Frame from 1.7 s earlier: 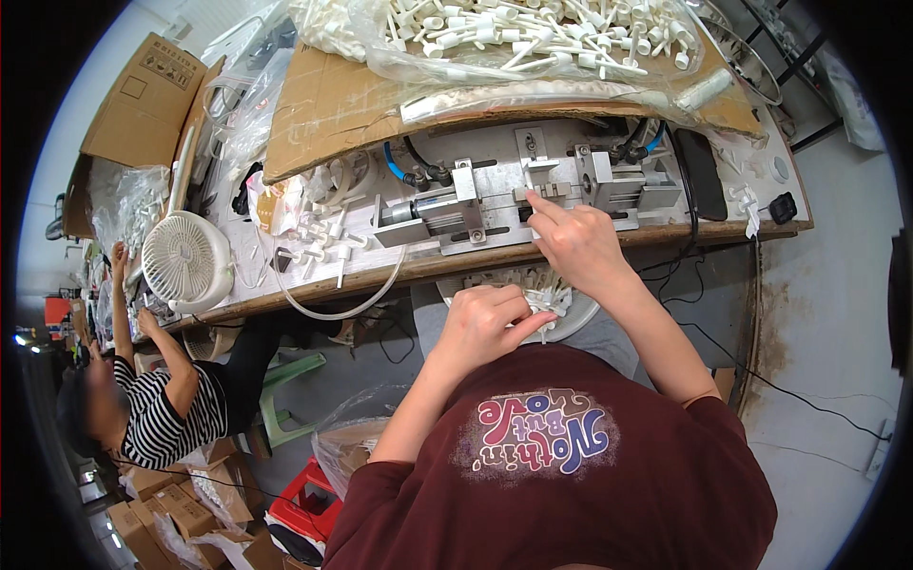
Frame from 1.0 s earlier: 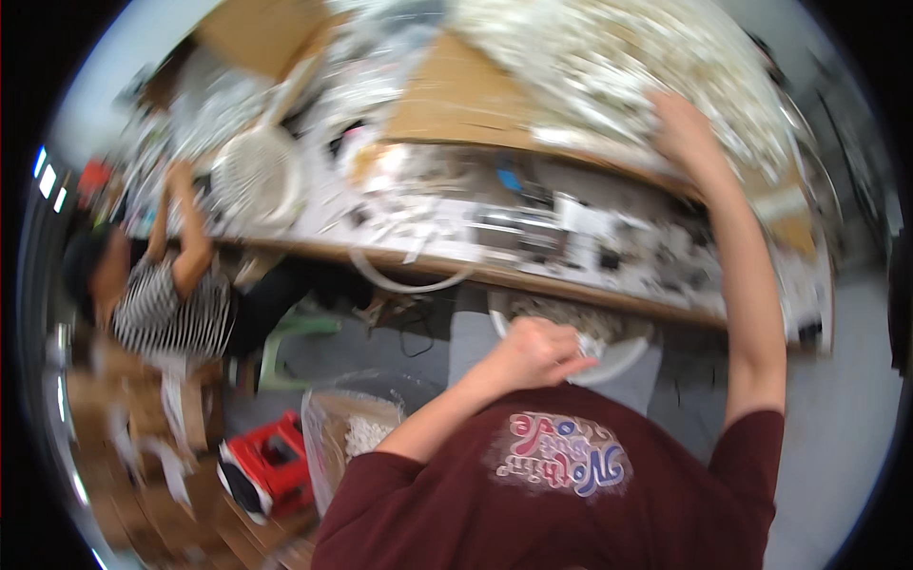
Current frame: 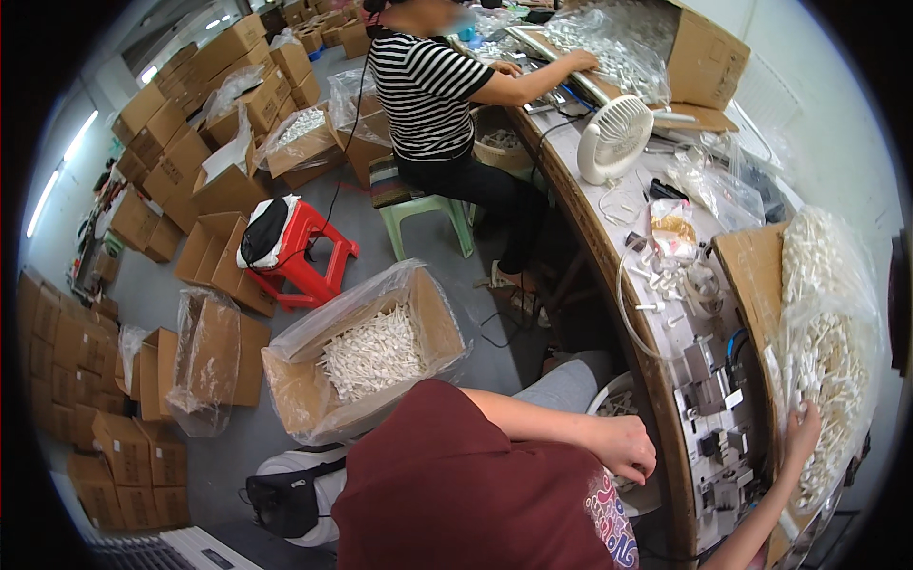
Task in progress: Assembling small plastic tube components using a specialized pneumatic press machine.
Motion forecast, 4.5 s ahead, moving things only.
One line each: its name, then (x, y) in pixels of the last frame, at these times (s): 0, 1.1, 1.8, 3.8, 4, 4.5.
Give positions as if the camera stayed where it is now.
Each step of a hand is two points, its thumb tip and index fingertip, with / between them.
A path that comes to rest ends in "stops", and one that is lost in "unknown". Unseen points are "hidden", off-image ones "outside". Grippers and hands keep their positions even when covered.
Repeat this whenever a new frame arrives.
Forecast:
white plastic tube part: hidden (737, 461) (717, 439) hidden hidden hidden
white plastic tube part: hidden (752, 469) (719, 493) (715, 447) (715, 447) hidden
white plastic tube part: hidden (753, 480) (722, 519) (697, 503) (697, 494) (702, 446)
left hand: (638, 484)/(637, 476) (704, 458)/(733, 454) (686, 451)/(700, 450) (681, 475)/(702, 468) (673, 495)/(698, 494) (680, 458)/(698, 450)
right hand: (797, 417)/(807, 403) (751, 463)/(746, 456) (722, 499)/(727, 488) (711, 500)/(699, 494) (711, 492)/(701, 483) (674, 478)/(678, 473)

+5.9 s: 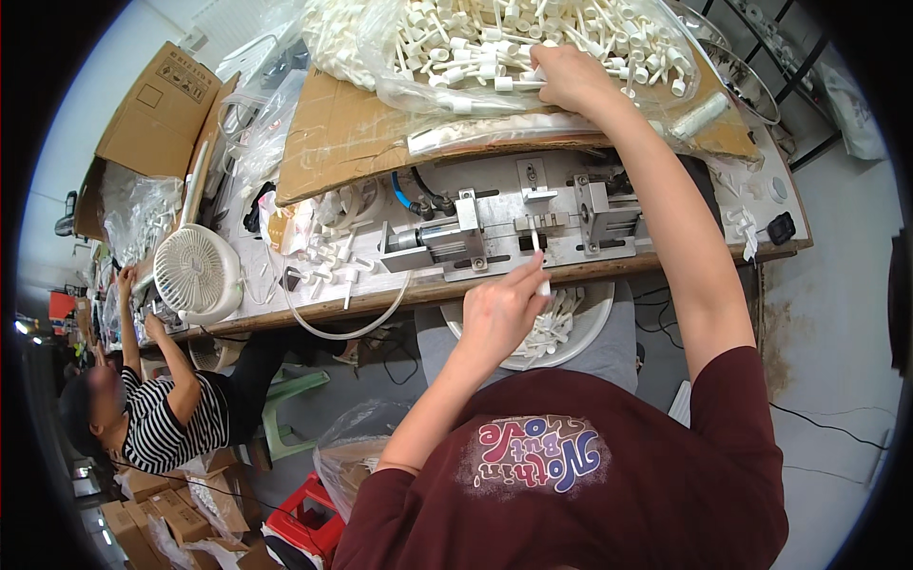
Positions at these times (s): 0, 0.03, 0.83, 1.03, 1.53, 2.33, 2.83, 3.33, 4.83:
white plastic tube part: (536, 245) (541, 272) (551, 320) (550, 328) hidden hidden hidden hidden hidden
white plastic tube part: hidden hidden hidden hidden hidden (560, 277) (527, 256) (530, 213) hidden
white plastic tube part: hidden hidden hidden hidden hidden (578, 243) (612, 228) (612, 254) (530, 217)
white plastic tube part: hidden hidden hidden hidden hidden (579, 212) (628, 198) (620, 229) (620, 251)
left hand: (544, 294)/(542, 275) (544, 304)/(541, 284) (552, 345)/(549, 325) (552, 345)/(547, 327) (540, 343)/(532, 312) (552, 296)/(550, 265) (535, 289)/(529, 262) (538, 265)/(540, 244) (537, 269)/(540, 247)
right hand: (553, 86)/(543, 66) (551, 89)/(540, 69) (569, 54)/(582, 40) (575, 39)/(577, 38) (584, 37)/(576, 39) (582, 239)/(568, 242) (620, 224)/(606, 220) (603, 257)/(593, 243) (608, 258)/(596, 230)

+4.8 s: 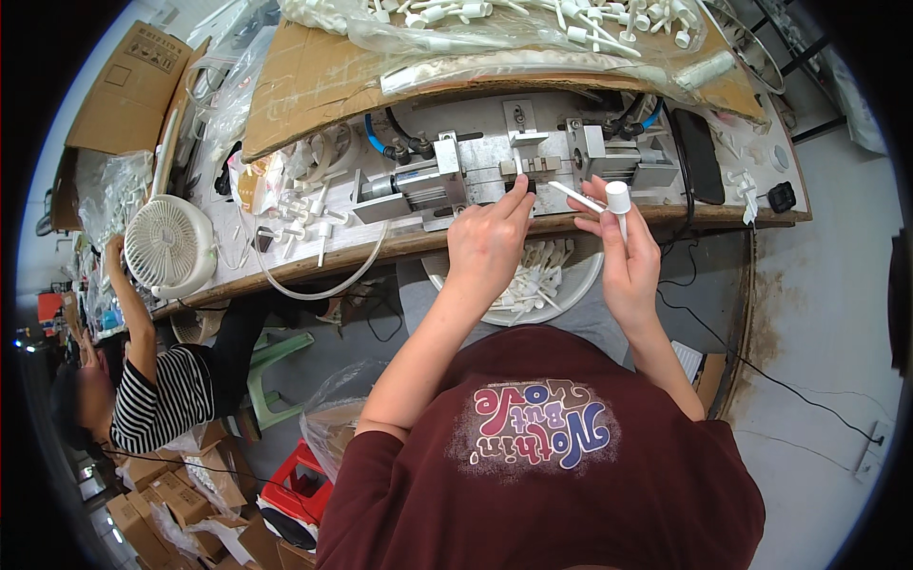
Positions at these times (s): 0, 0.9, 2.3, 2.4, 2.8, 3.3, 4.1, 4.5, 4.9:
white plastic tube part: (579, 198) (548, 207) hidden hidden hidden hidden hidden hidden hidden
white plastic tube part: (619, 205) (586, 213) (541, 225) (520, 205) (521, 165) (524, 164) (518, 163) (520, 184) hidden
white plastic tube part: hidden hidden hidden hidden hidden hidden (579, 161) (551, 209) (519, 162)
white plastic tube part: hidden hidden hidden hidden hidden hidden (592, 150) (576, 197) (606, 195)
white plastic tube part: hidden hidden hidden hidden hidden hidden (614, 139) (599, 187) (630, 194)
white plastic tube part: hidden hidden hidden hidden hidden hidden (623, 174) (598, 216) (625, 220)
left hand: (525, 222)/(529, 199) (555, 243)/(554, 222) (535, 246)/(541, 206) (530, 240)/(528, 201) (527, 224)/(528, 201) (530, 223)/(530, 200) (530, 220)/(528, 198) (561, 242)/(556, 212) (525, 220)/(527, 200)
right hand: (606, 212)/(593, 181) (580, 219)/(550, 204) (568, 212)/(561, 173) (591, 139)/(595, 98) (565, 33)/(603, 15) (607, 29)/(615, 20) (593, 169)/(583, 155) (576, 214)/(567, 195) (602, 211)/(591, 193)

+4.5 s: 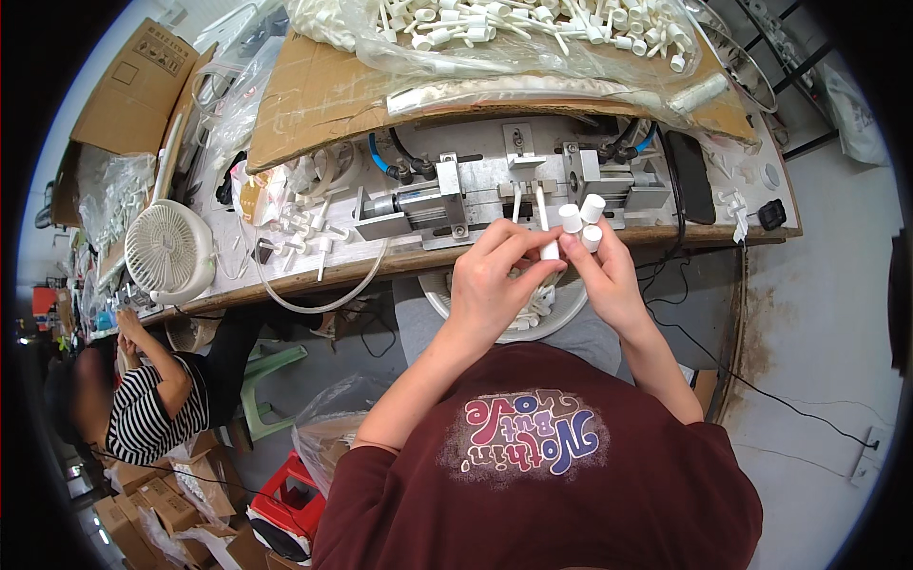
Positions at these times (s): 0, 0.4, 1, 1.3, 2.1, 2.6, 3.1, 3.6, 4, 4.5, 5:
white plastic tube part: (546, 231) (515, 184) (518, 196) (518, 196) hidden hidden hidden hidden hidden hidden hidden
white plastic tube part: (571, 219) (599, 217) (594, 235) (563, 264) (515, 187) (517, 202) hidden hidden hidden hidden hidden
white plastic tube part: (592, 209) (622, 216) (618, 247) (578, 282) (593, 285) (586, 279) (519, 221) (515, 187) (515, 187) hidden hidden
white plastic tube part: (591, 238) (617, 241) (618, 262) (593, 219) (611, 222) (611, 220) (606, 221) (592, 229) (565, 221) (516, 186) (520, 205)
left hand: (555, 263)/(551, 234) (521, 241)/(523, 221) (545, 255)/(542, 230) (559, 282)/(556, 251) (521, 236)/(523, 218) (546, 268)/(544, 239) (529, 258)/(524, 233) (525, 239)/(526, 217) (525, 241)/(525, 220) (531, 327)/(528, 298) (529, 324)/(530, 299)
right hand: (570, 236)/(561, 217) (594, 233)/(585, 215) (585, 253)/(593, 239) (574, 267)/(574, 239) (596, 265)/(592, 235) (601, 265)/(592, 231) (585, 238)/(590, 206) (567, 258)/(584, 227) (557, 252)/(568, 226) (523, 242)/(523, 223) (501, 213)/(511, 183)

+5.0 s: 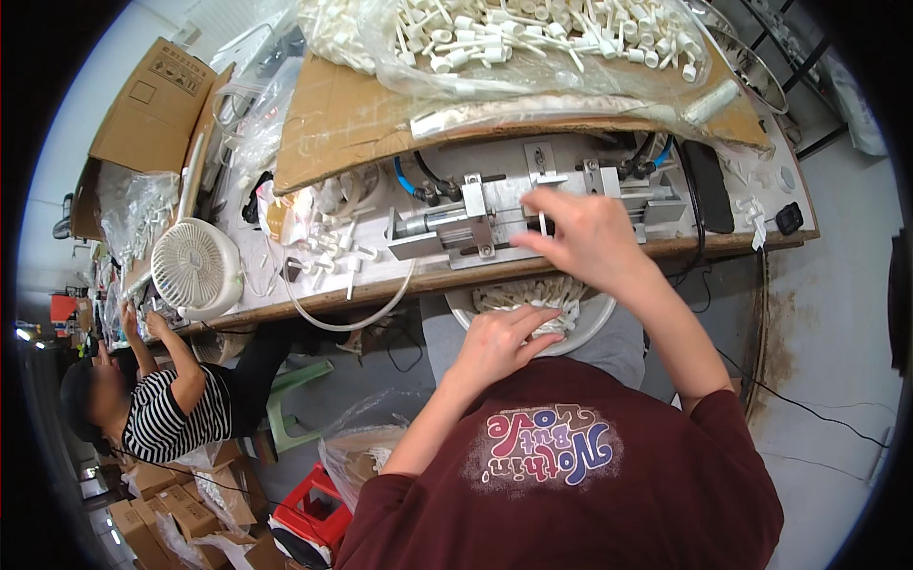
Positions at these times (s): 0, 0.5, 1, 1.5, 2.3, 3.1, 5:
white plastic tube part: hidden hidden hidden hidden hidden (558, 14) (536, 208)
left hand: (555, 338)/(556, 314) (526, 332)/(523, 289) (537, 335)/(540, 293) (539, 335)/(545, 295) (543, 334)/(553, 298) (541, 331)/(551, 300) (544, 261)/(546, 240)
right hand: (526, 231)/(534, 202) (452, 73)/(477, 16) (521, 86)/(518, 44) (533, 74)/(535, 51) (556, 82)/(547, 68) (549, 3)/outside (578, 286)/(573, 271)

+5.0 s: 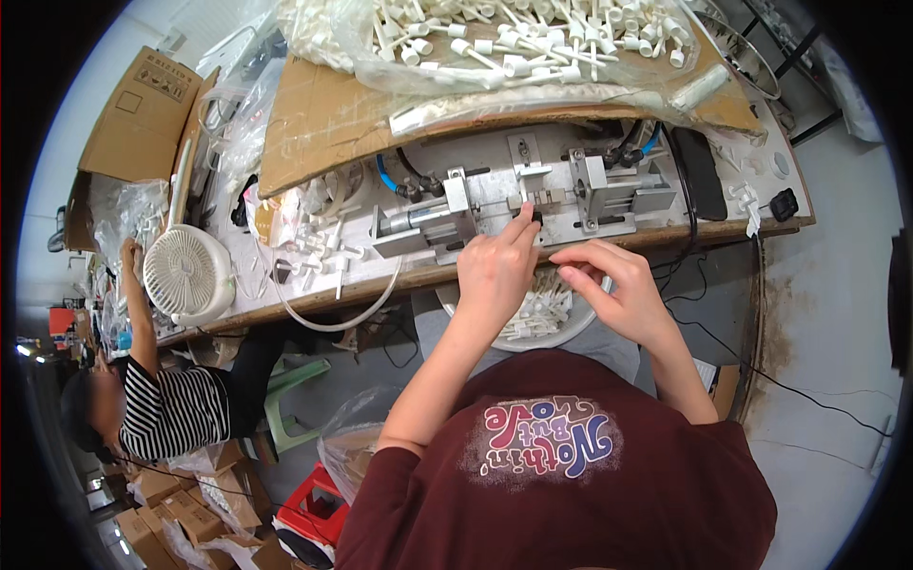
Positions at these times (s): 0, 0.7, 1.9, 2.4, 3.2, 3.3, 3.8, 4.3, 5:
bunch of white plastic tube parts: hidden hidden hidden (546, 62) (556, 17) (561, 7) (586, 90) (627, 166) (622, 235)
white plastic tube part: hidden hidden hidden hidden hidden hidden (541, 136) (541, 247) (525, 192)
left hand: (533, 248)/(535, 228) outside (515, 498)/(464, 564) (500, 318)/(483, 299) (490, 306)/(483, 287) (492, 307)/(488, 287) (527, 256)/(498, 201) (549, 280)/(542, 250) (537, 243)/(536, 222)
right hand: (567, 273)/(561, 258) (553, 279)/(547, 268) (594, 417)/(638, 422) (571, 78)/(550, 58) (528, 43)/(534, 20) (522, 25)/(532, 15) (560, 78)/(544, 84) (611, 162)/(593, 156) (596, 238)/(588, 233)

